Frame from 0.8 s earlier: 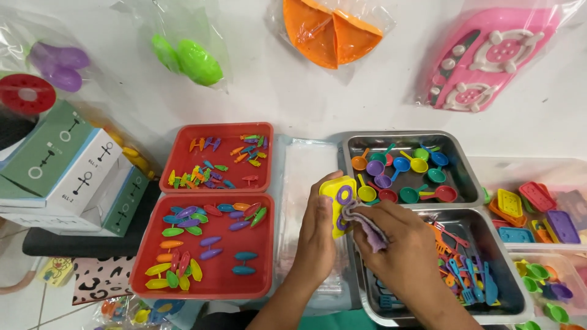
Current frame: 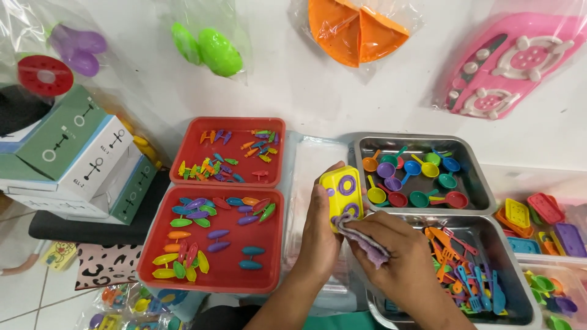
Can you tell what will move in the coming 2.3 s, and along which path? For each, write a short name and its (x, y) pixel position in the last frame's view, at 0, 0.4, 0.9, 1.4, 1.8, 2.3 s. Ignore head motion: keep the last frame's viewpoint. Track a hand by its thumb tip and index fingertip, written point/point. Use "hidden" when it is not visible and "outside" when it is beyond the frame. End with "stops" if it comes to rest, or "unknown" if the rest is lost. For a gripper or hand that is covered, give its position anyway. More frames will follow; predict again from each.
yellow toy stove with purple burners: (342, 196) (370, 205) (349, 199) (346, 191) (344, 217) (336, 209)
gray and lilac wiping cloth: (363, 239) (391, 232) (359, 237) (388, 247) (403, 219) (396, 236)
left hand: (314, 187)/(343, 163) (349, 211)/(376, 178) (307, 196)/(352, 167) (350, 194)/(340, 178) (340, 222)/(334, 200) (404, 245)/(394, 192)
right hand: (355, 250)/(347, 227) (379, 229)/(380, 205) (359, 248)/(348, 218) (389, 240)/(377, 216) (426, 207)/(417, 196) (407, 228)/(400, 211)

